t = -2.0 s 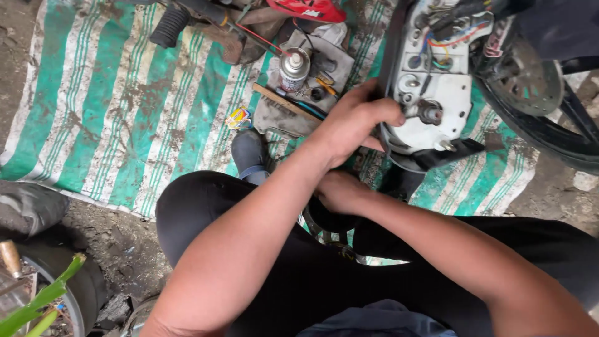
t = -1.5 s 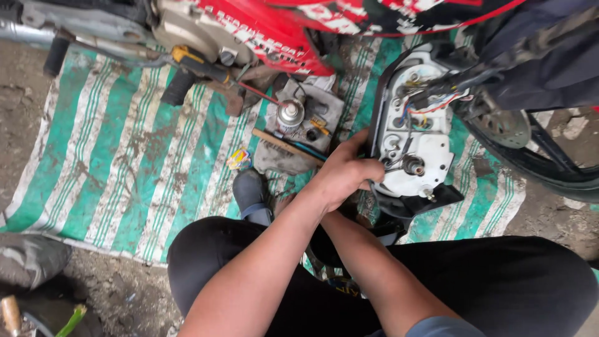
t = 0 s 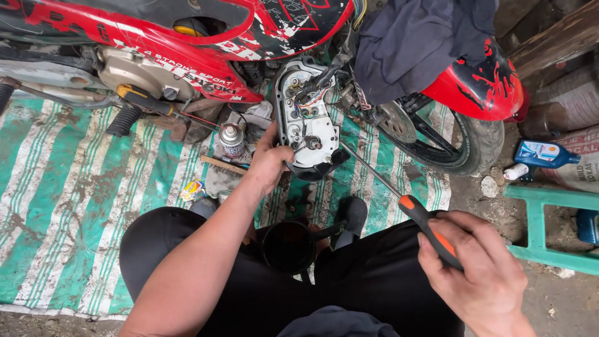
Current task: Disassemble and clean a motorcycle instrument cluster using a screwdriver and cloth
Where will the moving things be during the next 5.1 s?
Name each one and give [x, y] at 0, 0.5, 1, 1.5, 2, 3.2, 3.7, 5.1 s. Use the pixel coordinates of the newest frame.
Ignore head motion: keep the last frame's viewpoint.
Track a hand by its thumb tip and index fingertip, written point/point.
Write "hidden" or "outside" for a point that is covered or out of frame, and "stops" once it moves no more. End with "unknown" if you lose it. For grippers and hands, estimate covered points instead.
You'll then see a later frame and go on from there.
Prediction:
white and black instrument cluster: [309, 119] [311, 122] [312, 119] [314, 120] [314, 118] [313, 117] [319, 122] [322, 120]
orange and black screwdriver: [408, 203] [406, 200] [405, 199] [402, 192] [393, 167] [388, 167] [398, 172] [410, 172]
left hand: [288, 160]/[292, 119] [290, 161]/[295, 119] [291, 161]/[296, 121] [294, 160]/[299, 119] [294, 155]/[300, 122] [293, 148]/[301, 125] [297, 151]/[307, 130] [301, 146]/[300, 129]
right hand: [430, 234]/[436, 222] [427, 232]/[434, 218] [426, 230]/[428, 216] [424, 234]/[426, 207] [405, 196]/[409, 169] [423, 199]/[405, 171] [407, 190]/[439, 174] [446, 202]/[440, 167]

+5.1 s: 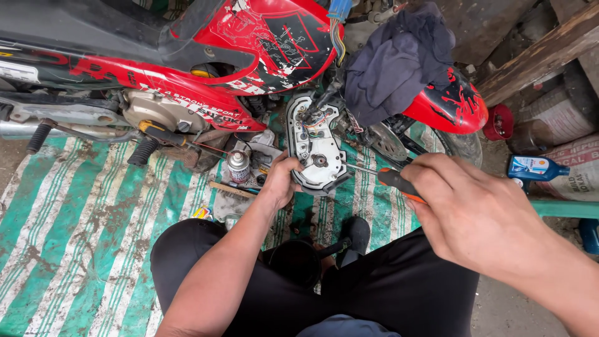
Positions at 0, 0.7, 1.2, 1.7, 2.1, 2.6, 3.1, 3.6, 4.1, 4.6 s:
orange and black screwdriver: [388, 177] [388, 171] [382, 167] [379, 167] [382, 164] [380, 165] [383, 167] [387, 165] [383, 164] [380, 163]
left hand: [298, 166]/[297, 152] [299, 162]/[293, 152] [296, 159]/[305, 160] [296, 158]/[305, 159] [299, 158]/[309, 160] [301, 160]/[307, 156] [299, 159]/[294, 152] [302, 157]/[297, 151] [302, 157]/[309, 158] [304, 157]/[312, 158]
right hand: [421, 200]/[411, 170] [388, 176]/[435, 164] [405, 190]/[409, 137] [409, 179]/[398, 152] [412, 173]/[403, 151] [394, 175]/[416, 146] [396, 175]/[438, 148] [411, 183]/[415, 136] [415, 176]/[405, 148] [403, 175]/[413, 140]

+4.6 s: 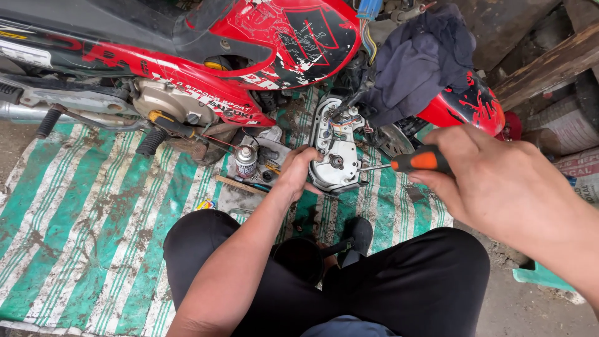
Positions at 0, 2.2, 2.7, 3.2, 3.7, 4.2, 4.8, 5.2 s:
white and black instrument cluster: [337, 145] [338, 151] [340, 154] [343, 149] [346, 143] stops
orange and black screwdriver: [402, 163] [487, 185] [378, 189] [366, 184] [369, 179] [371, 180] [374, 180] [376, 181]
wooden-handled wire brush: [240, 185] [240, 185] [240, 185] [240, 185] [240, 185] [242, 185] [205, 199] [205, 203]
left hand: [318, 155]/[324, 156] [321, 168]/[317, 152] [320, 175]/[320, 151] [217, 143]/[225, 146] [258, 198]/[256, 204] [266, 199]/[264, 207] [223, 215]/[208, 224] [260, 187]/[259, 184]
right hand: [425, 175]/[437, 140] [530, 187]/[524, 172] [358, 176]/[350, 158] [352, 171]/[348, 151] [358, 165]/[351, 146] [362, 167]/[356, 148] stops

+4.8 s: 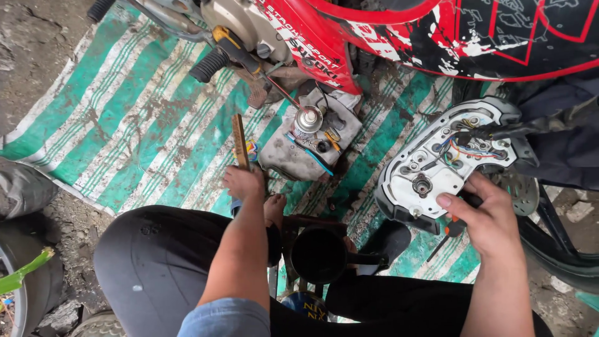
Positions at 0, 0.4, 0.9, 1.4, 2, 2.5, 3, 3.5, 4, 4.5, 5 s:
white and black instrument cluster: [442, 163] [444, 163] [443, 169] [445, 172] [426, 187] [425, 178] [429, 177] [424, 177] [424, 179] [421, 178] [428, 183]
orange and black screwdriver: [453, 228] [455, 229] [450, 230] [453, 232] hidden hidden [562, 306] [485, 294] [466, 278] [474, 285] [476, 282]
left hand: [254, 167]/[235, 170] [304, 153]/[304, 149] [311, 142]/[306, 143] [298, 154]/[298, 155] [422, 185]/[426, 176] [422, 175]/[426, 169] [415, 168]/[419, 162] [410, 166]/[415, 159] [413, 169]/[415, 162] [414, 173]/[416, 162] [414, 186]/[430, 158]
right hand: [444, 204]/[450, 173] [448, 206]/[452, 175] [443, 212]/[448, 180] [446, 210]/[448, 176] [423, 215]/[427, 188] [420, 216]/[429, 185] outside [487, 328]/[496, 302] [469, 311]/[478, 286] [471, 317]/[487, 292] [483, 316]/[483, 290]

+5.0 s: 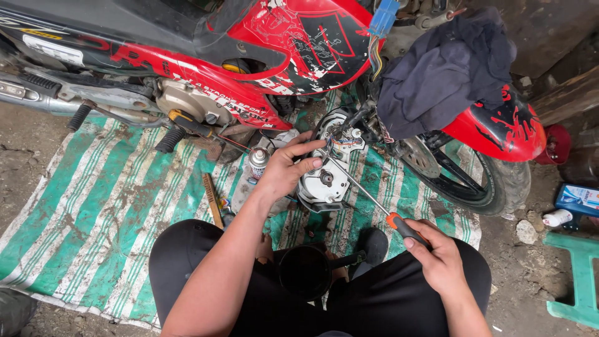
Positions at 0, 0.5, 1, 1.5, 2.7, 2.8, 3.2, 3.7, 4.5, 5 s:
white and black instrument cluster: [328, 159] [310, 156] [302, 156] [299, 156] [299, 155] [299, 155] [302, 156] [303, 155] [308, 157] [309, 156]
orange and black screwdriver: [394, 221] [421, 210] [414, 187] [401, 159] [367, 127] [364, 128] [365, 124] [367, 121] [368, 116] [371, 115]
left hand: [320, 164]/[323, 144] [296, 164]/[288, 118] [291, 157]/[289, 113] [289, 155]/[288, 110] [290, 153]/[298, 118] [290, 154]/[300, 119] [291, 154]/[301, 121] [292, 152]/[300, 120] [296, 154]/[305, 122] [297, 153]/[307, 121]
right hand: [407, 242]/[402, 225] [442, 241]/[440, 214] [442, 221]/[438, 192] [436, 184]/[429, 158] [406, 143]/[406, 114] [393, 126]/[411, 93] [388, 121]/[415, 84] [404, 145]/[408, 93] [408, 127]/[409, 96] [389, 125]/[425, 84]

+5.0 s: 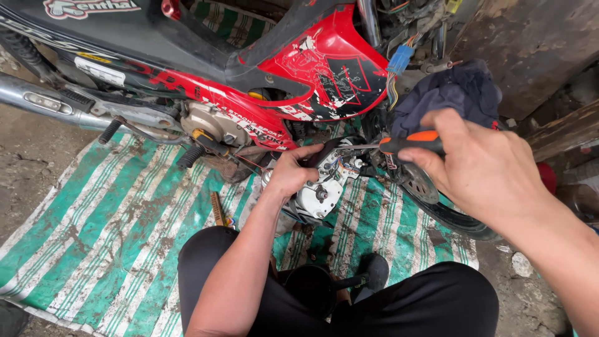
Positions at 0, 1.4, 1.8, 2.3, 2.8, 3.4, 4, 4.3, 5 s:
white and black instrument cluster: [323, 180] [325, 178] [324, 179] [325, 178] [325, 178] [323, 177] [324, 177] [325, 177] [344, 179]
orange and black screwdriver: [391, 145] [396, 147] [395, 145] [396, 148] [397, 147] [398, 154] [397, 154] [400, 150] [548, 198]
left hand: [313, 177]/[322, 148] [315, 175]/[322, 146] [315, 175]/[322, 146] [314, 175]/[322, 144] [315, 175]/[323, 147] [315, 174]/[321, 144] [316, 174]/[323, 145] [317, 175]/[323, 145] [332, 184]/[334, 153]
right hand: [408, 155]/[439, 122] [416, 141]/[454, 148] [412, 157]/[441, 121] [427, 169]/[424, 138] [420, 155]/[444, 144] [433, 178]/[431, 146] [419, 171]/[425, 144] [422, 162]/[438, 142] [505, 277]/[498, 260]

